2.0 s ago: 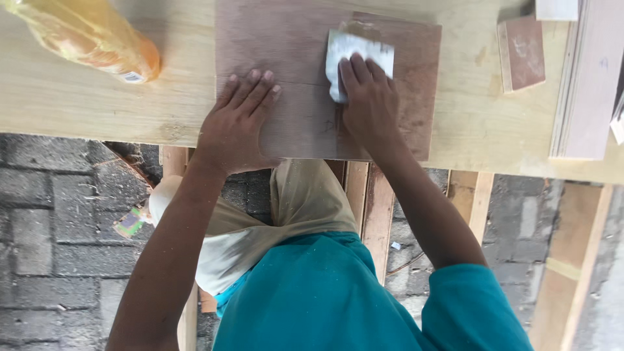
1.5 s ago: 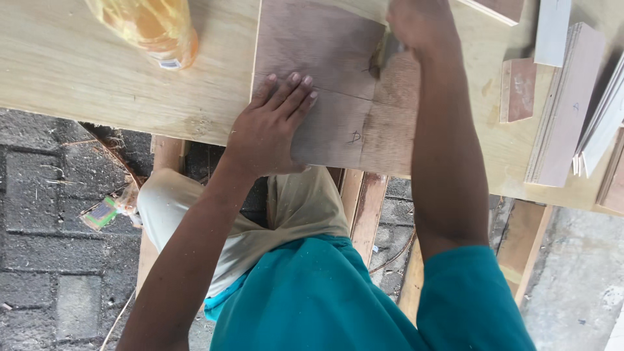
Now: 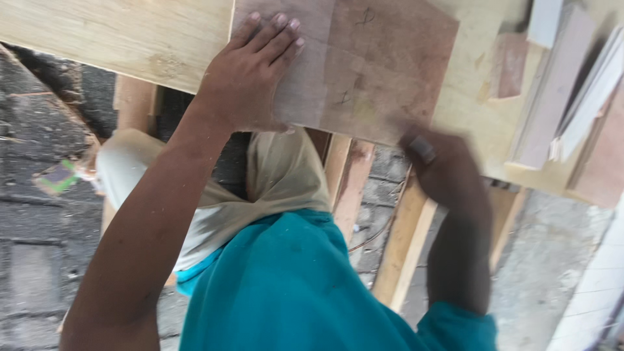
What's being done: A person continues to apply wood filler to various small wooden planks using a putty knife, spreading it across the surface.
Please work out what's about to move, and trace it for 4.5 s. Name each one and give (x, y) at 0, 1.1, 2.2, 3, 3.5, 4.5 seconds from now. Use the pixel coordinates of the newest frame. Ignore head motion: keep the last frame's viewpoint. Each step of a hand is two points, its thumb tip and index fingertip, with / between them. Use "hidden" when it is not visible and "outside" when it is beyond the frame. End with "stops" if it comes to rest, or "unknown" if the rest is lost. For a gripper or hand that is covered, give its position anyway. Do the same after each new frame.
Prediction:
metal putty knife: (411, 141) outside (300, 144) (422, 4) outside hidden
left hand: (288, 129)/(301, 39) (269, 127)/(271, 37) (267, 125)/(267, 33) (244, 122)/(250, 38) (248, 126)/(253, 40) (250, 123)/(254, 40)
right hand: (403, 142)/(396, 125) outside (326, 161)/(299, 136) (421, 20)/(419, 14) outside unknown

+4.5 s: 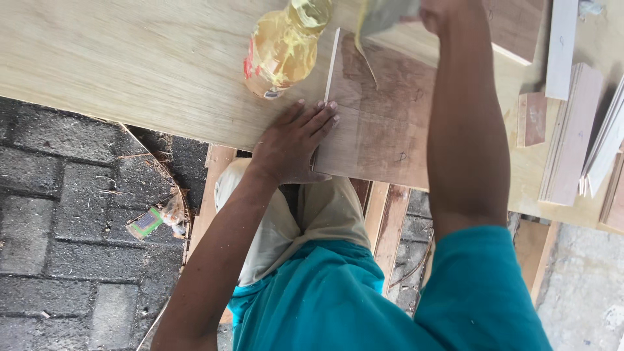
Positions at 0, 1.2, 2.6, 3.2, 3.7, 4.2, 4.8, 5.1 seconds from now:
metal putty knife: hidden (363, 37) (351, 134) (351, 124) (398, 121) (376, 91) (421, 179) (390, 68)
left hand: (327, 177)/(336, 117) (331, 178)/(324, 124) (325, 170)/(311, 143) (324, 169)/(309, 139) stops

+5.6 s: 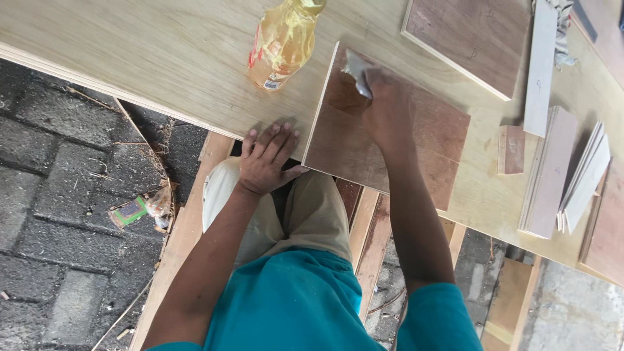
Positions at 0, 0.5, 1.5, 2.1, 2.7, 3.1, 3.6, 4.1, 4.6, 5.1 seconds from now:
metal putty knife: (357, 72) (353, 64) (345, 48) (376, 101) (347, 88) (330, 146) (440, 121) (435, 94) (388, 113) (348, 181)
right hand: (375, 102)/(362, 74) (375, 93)/(356, 66) (347, 32)/(347, 27) (388, 126)/(386, 130) (353, 105)/(361, 102) (342, 162)/(332, 155) (445, 140)/(445, 139) (433, 115)/(432, 119) (401, 132)/(402, 135) (366, 198)/(343, 175)

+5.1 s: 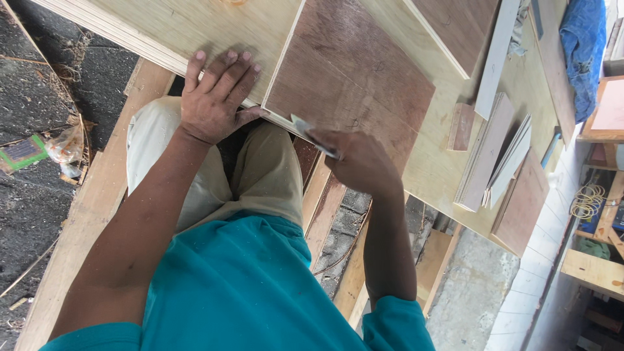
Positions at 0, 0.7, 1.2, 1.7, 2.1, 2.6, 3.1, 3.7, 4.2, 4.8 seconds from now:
metal putty knife: (312, 136) (381, 74) (387, 81) (337, 161) (417, 134) (409, 121) (391, 189) (392, 194) (404, 173) (397, 156)
left hand: (268, 111)/(258, 67) (268, 113)/(257, 69) (270, 115)/(257, 70) (263, 115)/(251, 68) (246, 109)/(235, 67) (263, 114)/(249, 66) (262, 114)/(246, 66) (261, 116)/(248, 66) (263, 115)/(249, 64) (259, 114)/(247, 70)
right hand: (330, 156)/(307, 129) (395, 105)/(380, 96) (399, 98)/(379, 81) (363, 182)/(332, 158) (418, 164)/(417, 135) (417, 145)/(404, 119) (401, 199)/(382, 173) (406, 202)/(397, 181) (412, 188)/(401, 167) (386, 191)/(391, 161)

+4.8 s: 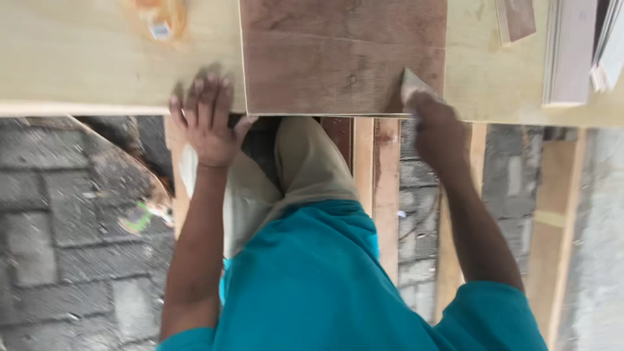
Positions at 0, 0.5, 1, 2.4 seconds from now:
metal putty knife: (415, 90) (435, 77) (358, 78) (437, 156)
tapered reddish plywood plank: (345, 76) (345, 76) (315, 74) (333, 75)
left hand: (251, 116)/(222, 82) (249, 116)/(222, 82) (252, 112)/(219, 83) (266, 114)/(226, 86)
right hand: (419, 133)/(410, 98) (438, 99)/(439, 97) (350, 108)/(354, 93) (444, 159)/(446, 149)

